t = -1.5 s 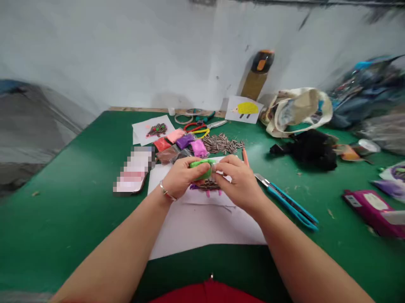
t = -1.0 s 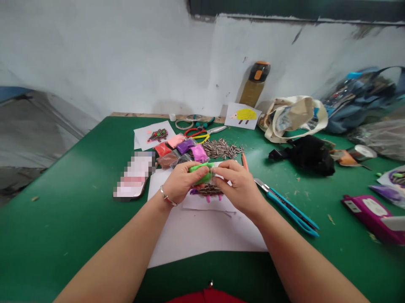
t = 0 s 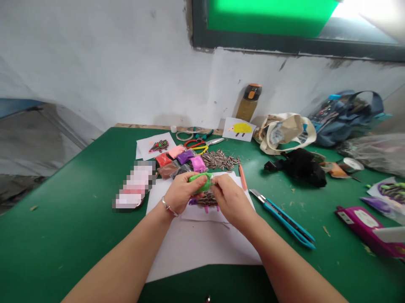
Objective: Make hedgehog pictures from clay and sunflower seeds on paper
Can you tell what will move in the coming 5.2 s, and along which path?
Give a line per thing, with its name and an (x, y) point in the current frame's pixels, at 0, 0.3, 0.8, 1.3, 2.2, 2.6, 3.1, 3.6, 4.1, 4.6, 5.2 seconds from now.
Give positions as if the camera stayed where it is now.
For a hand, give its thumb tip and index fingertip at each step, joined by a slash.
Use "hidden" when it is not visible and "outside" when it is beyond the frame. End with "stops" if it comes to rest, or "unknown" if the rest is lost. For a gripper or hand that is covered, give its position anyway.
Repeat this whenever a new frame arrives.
right hand: (214, 187)/(211, 189) (215, 187)/(209, 186) (215, 187)/(211, 188) (218, 188)/(217, 192) (215, 187)/(216, 185) (215, 186)/(217, 187) (216, 187)/(216, 186) (221, 188)/(216, 192) (221, 185)/(216, 190) (218, 185)/(220, 193) (221, 187)/(215, 190)

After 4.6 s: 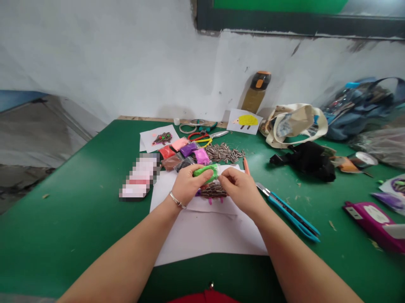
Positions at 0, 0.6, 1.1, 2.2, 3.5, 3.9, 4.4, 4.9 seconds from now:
green clay packet: (207, 173) (206, 173) (205, 171) (199, 166) stops
left hand: (214, 172)/(212, 173) (214, 171)/(211, 174) (213, 169)/(210, 172) (205, 161)/(201, 167) stops
right hand: (222, 177)/(223, 185) (224, 179)/(218, 182) (222, 175)/(224, 180) (223, 175)/(221, 173) (214, 188)/(208, 191) (218, 186)/(209, 188) (218, 188)/(212, 193) (218, 187)/(211, 192)

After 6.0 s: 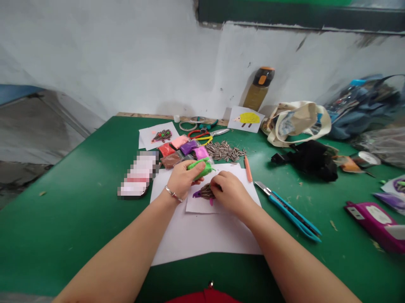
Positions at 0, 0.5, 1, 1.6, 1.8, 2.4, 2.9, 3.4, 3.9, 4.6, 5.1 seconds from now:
green clay packet: (200, 167) (200, 167) (200, 169) (198, 167) (198, 167) (195, 168) (189, 167) stops
small green clay piece: hidden hidden hidden (218, 176) hidden hidden hidden hidden hidden hidden (212, 185)
left hand: (208, 163)/(204, 170) (208, 163)/(204, 170) (203, 158)/(201, 170) (204, 161)/(201, 167) (205, 164)/(203, 168) (201, 169)/(197, 163) (206, 184)/(209, 187) (205, 187)/(208, 193) stops
right hand: (215, 185)/(212, 189) (214, 186)/(210, 189) (219, 183)/(212, 183) (218, 181)/(215, 174) (218, 177)/(217, 181) (216, 182)/(215, 186) (220, 183)/(213, 185) (216, 185)/(212, 191) (218, 190)/(208, 192) (217, 187)/(210, 191) (221, 185)/(213, 187)

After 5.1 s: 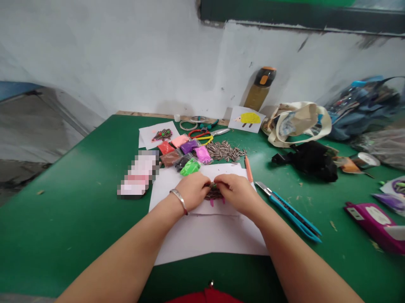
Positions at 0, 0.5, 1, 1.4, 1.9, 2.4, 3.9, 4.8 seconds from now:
green clay packet: (189, 167) (189, 167) (189, 167) (189, 167) (189, 167) (195, 169) (213, 174) (215, 173)
left hand: (207, 187)/(207, 193) (211, 185)/(209, 190) (211, 186)/(210, 188) (210, 186)/(210, 188) (207, 185)/(211, 188) (198, 174)/(197, 162) (213, 180)/(219, 170) (214, 179)/(220, 171)
right hand: (222, 185)/(214, 187) (221, 187)/(211, 190) (228, 187)/(219, 191) (225, 189)/(216, 193) (226, 187)/(216, 191) (232, 179)/(221, 178) (224, 178)/(217, 176) (226, 178)/(225, 182)

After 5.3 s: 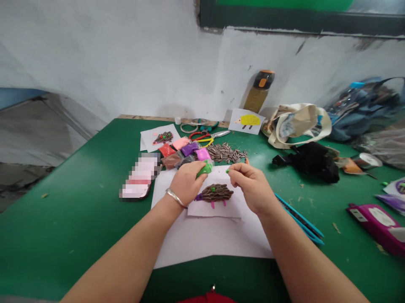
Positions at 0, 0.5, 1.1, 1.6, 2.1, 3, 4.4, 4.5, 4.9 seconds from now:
small green clay piece: (227, 172) (218, 178) (219, 178) (220, 178) hidden hidden hidden hidden hidden
left hand: (206, 174)/(208, 165) (219, 180)/(225, 175) (219, 181)/(220, 186) (219, 182)/(223, 190) (222, 178)/(220, 188) (223, 179)/(220, 190) (223, 174)/(214, 191) (223, 173)/(214, 193) (220, 170)/(218, 190)
right hand: (230, 173)/(230, 176) (220, 176)/(218, 182) (221, 177)/(224, 191) (223, 173)/(225, 189) (224, 180)/(214, 181) (218, 183)/(213, 178) (215, 188)/(209, 180) (214, 188)/(208, 183) (223, 179)/(217, 178)

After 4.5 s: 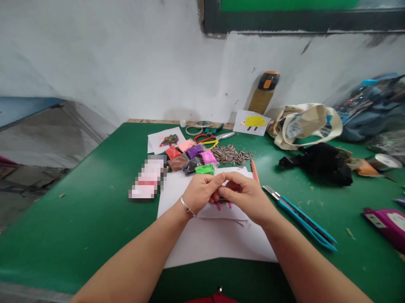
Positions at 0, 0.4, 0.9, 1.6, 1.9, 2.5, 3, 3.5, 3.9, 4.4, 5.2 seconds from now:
left hand: (228, 175)/(219, 195) (225, 172)/(224, 192) (218, 177)/(213, 190) (217, 186)/(216, 193) (217, 189)/(216, 195) (228, 197)/(230, 196) (227, 197)/(230, 196) (228, 196)/(230, 197) (227, 196)/(233, 194) (228, 197)/(232, 197) (227, 198)/(228, 199)
right hand: (220, 190)/(213, 184) (228, 180)/(223, 180) (236, 188)/(228, 190) (236, 192)/(232, 199) (240, 195)/(234, 202) (240, 196)/(237, 203) (240, 196)/(236, 203) (243, 199)/(236, 203) (242, 198)/(239, 205) (242, 198)/(232, 202) (242, 199)/(235, 206)

